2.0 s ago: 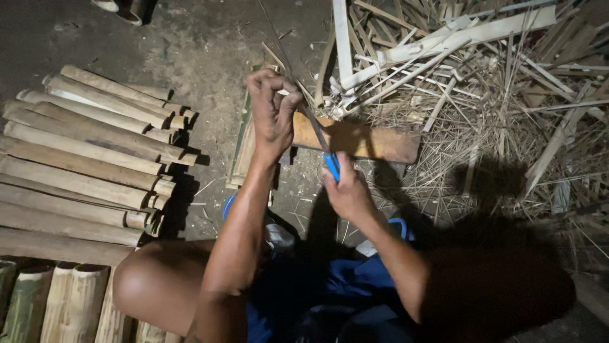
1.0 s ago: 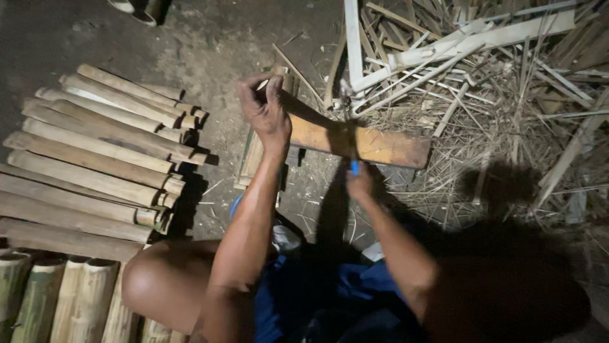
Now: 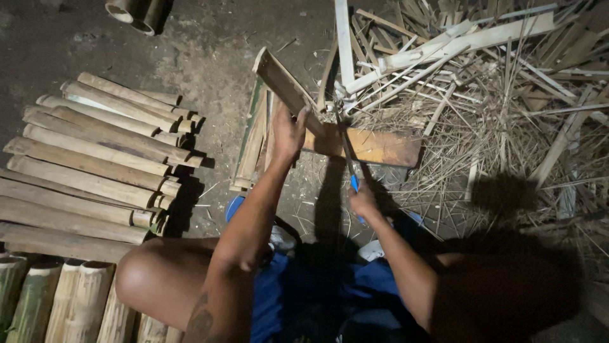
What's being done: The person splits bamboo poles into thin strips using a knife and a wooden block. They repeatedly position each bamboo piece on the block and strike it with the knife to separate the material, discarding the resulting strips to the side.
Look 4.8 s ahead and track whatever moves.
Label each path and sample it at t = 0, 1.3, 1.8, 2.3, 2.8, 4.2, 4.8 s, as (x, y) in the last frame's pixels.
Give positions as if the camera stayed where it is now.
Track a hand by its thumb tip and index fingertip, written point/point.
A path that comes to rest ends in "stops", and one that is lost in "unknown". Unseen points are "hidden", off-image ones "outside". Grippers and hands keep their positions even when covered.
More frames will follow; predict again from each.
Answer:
machete with blue handle: (346, 151) (317, 132) (329, 134) (336, 140) (249, 150) (293, 123) (392, 103)
tan bamboo slat: (290, 92) (282, 108) (283, 106) (261, 107) (171, 140) (84, 151) (84, 151)
tan bamboo slat: (254, 141) (254, 141) (254, 141) (254, 141) (254, 141) (221, 91) (315, 70)
left hand: (305, 104)/(299, 95) (282, 93)/(258, 71) (276, 78)/(248, 70) (284, 109)/(262, 96) (220, 168)/(202, 173) (248, 155)/(244, 158) (340, 89)/(307, 52)
right hand: (348, 186)/(354, 182) (337, 176)/(343, 165) (339, 172)/(347, 159) (344, 175)/(351, 166) (276, 183)/(280, 174) (302, 167)/(304, 163) (390, 169)/(394, 155)

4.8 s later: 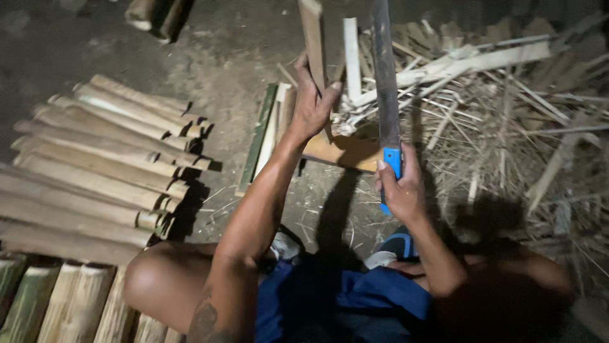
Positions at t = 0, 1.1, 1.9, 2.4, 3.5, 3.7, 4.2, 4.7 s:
machete with blue handle: (387, 100) (384, 94) (388, 90) (404, 53) (339, 135) (344, 146) (342, 144) (340, 152)
tan bamboo slat: (317, 62) (371, 126) (371, 107) (386, 99) (400, 120) (363, 72) (351, 57) (340, 73)
left hand: (339, 85)/(310, 50) (372, 146)/(369, 106) (364, 139)/(354, 100) outside (329, 97)/(322, 94) (351, 53)/(357, 26) (354, 25)/outside (343, 46)/(326, 18)
right hand: (383, 162)/(388, 150) (391, 170)/(394, 148) (402, 144)/(417, 117) (448, 126)/(452, 109) (360, 154)/(362, 131) (352, 163)/(356, 151) (341, 165)/(349, 145) (340, 168)/(341, 162)

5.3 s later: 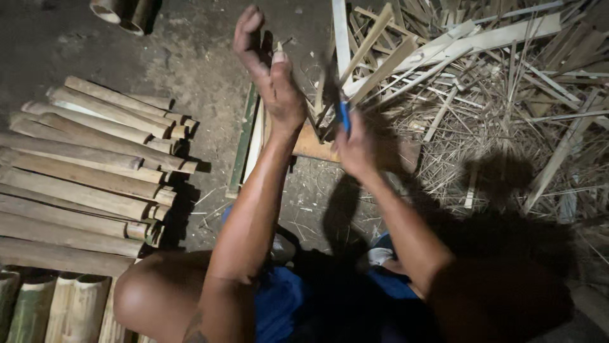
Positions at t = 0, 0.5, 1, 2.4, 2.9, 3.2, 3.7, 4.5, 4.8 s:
machete with blue handle: (340, 91) (321, 128) (332, 137) (307, 123) (336, 155) (332, 148) (339, 154) (340, 147) (342, 147)
tan bamboo slat: (300, 95) (296, 94) (291, 106) (296, 116) (277, 121) (290, 114) (299, 112) (289, 107) (272, 95)
left hand: (281, 56)/(258, 22) (271, 68)/(261, 44) (273, 68)/(267, 65) (263, 79)/(259, 75) (228, 89)/(227, 81) (266, 88)/(256, 60) (280, 85)/(268, 76) (260, 69)/(250, 67) (247, 73)/(206, 75)
right hand: (340, 132)/(341, 123) (339, 168)/(345, 163) (345, 171)/(345, 168) (324, 161)/(325, 161) (344, 178)/(348, 180) (343, 171)/(343, 178) (346, 173)/(348, 182) (341, 162)/(343, 167) (348, 171)/(348, 181)

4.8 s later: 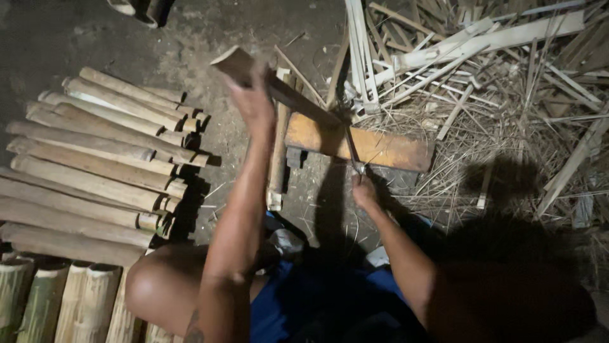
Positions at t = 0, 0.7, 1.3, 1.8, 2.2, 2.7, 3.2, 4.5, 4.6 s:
machete with blue handle: (350, 145) (355, 156) (316, 125) (326, 130) (351, 140) (332, 134) (347, 148) (266, 149) (259, 154)
tan bamboo slat: (281, 91) (296, 72) (304, 110) (289, 110) (294, 111) (296, 98) (307, 94) (179, 131) (174, 145)
left hand: (257, 67)/(216, 69) (314, 98)/(303, 81) (260, 74)/(275, 57) (242, 82)/(270, 77) (250, 83)/(258, 53) (297, 79)/(269, 59) (308, 64)/(278, 42) (237, 164)/(220, 170) (231, 167)/(214, 174)
right hand: (355, 170)/(355, 180) (362, 179)/(359, 192) (331, 166)/(328, 167) (347, 170)/(344, 173) (359, 169)/(359, 175) (342, 167)/(341, 171) (352, 170)/(356, 176) (291, 174)/(296, 187) (285, 177)/(291, 189)

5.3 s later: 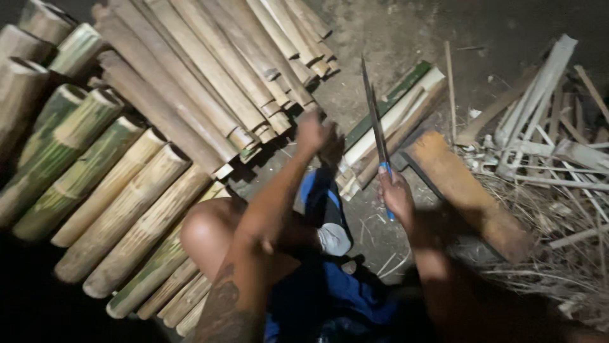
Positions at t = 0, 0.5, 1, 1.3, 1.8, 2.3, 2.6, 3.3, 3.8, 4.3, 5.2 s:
machete with blue handle: (377, 129) (410, 142) (436, 161) (493, 174) outside outside outside outside (572, 193) (484, 198) (509, 180)
brown bamboo slat: (400, 133) (400, 133) (415, 127) (452, 75) (572, 222) (587, 264) (590, 267) outside (587, 225) (549, 203) outside
left hand: (330, 122)/(319, 113) (381, 162)/(378, 152) (381, 153)/(375, 148) (435, 147)/(417, 117) (552, 231)/(593, 188) (545, 261)/(595, 234) (550, 263)/(597, 233) (573, 228)/outside outside (541, 151)/(511, 139) outside
right hand: (380, 170)/(378, 181) (401, 189)/(404, 197) (418, 207)/(419, 210) (456, 222)/(453, 230) (560, 313)/(597, 297) (557, 316)/(586, 298) (568, 322)/(607, 306) outside (569, 248)/(590, 239) (484, 223)/(499, 216) (480, 211)/(492, 208)

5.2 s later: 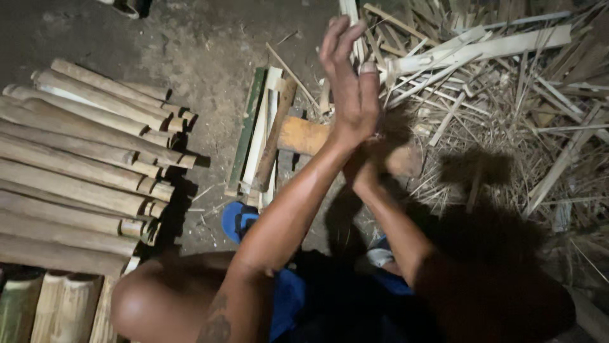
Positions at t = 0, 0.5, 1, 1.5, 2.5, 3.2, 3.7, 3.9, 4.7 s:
machete with blue handle: (335, 116) (339, 104) (330, 128) (349, 148) (348, 156) (348, 149) (323, 128) (327, 142) (336, 147)
brown bamboo slat: (366, 95) (308, 100) (314, 106) (313, 98) (322, 134) (321, 131) (315, 121) (312, 117) (312, 146)
thin bamboo strip: hidden (377, 45) (407, 79) stops
thin bamboo strip: hidden (403, 109) (390, 89) (431, 88) stops
left hand: (366, 59)/(358, 27) (301, 67)/(282, 29) (302, 60)/(290, 28) (293, 35)/(287, 22) (316, 109)/(307, 104) (302, 108)/(295, 87) (306, 99)/(299, 98) (296, 93)/(290, 89) (294, 114)/(295, 106)
right hand: (347, 150)/(354, 142) (349, 142)/(352, 136) (344, 160)/(349, 152) (362, 173)/(367, 165) (351, 186)/(359, 177) (349, 175)/(356, 174) (327, 171)/(334, 163) (329, 176)/(335, 168) (339, 175)/(350, 161)

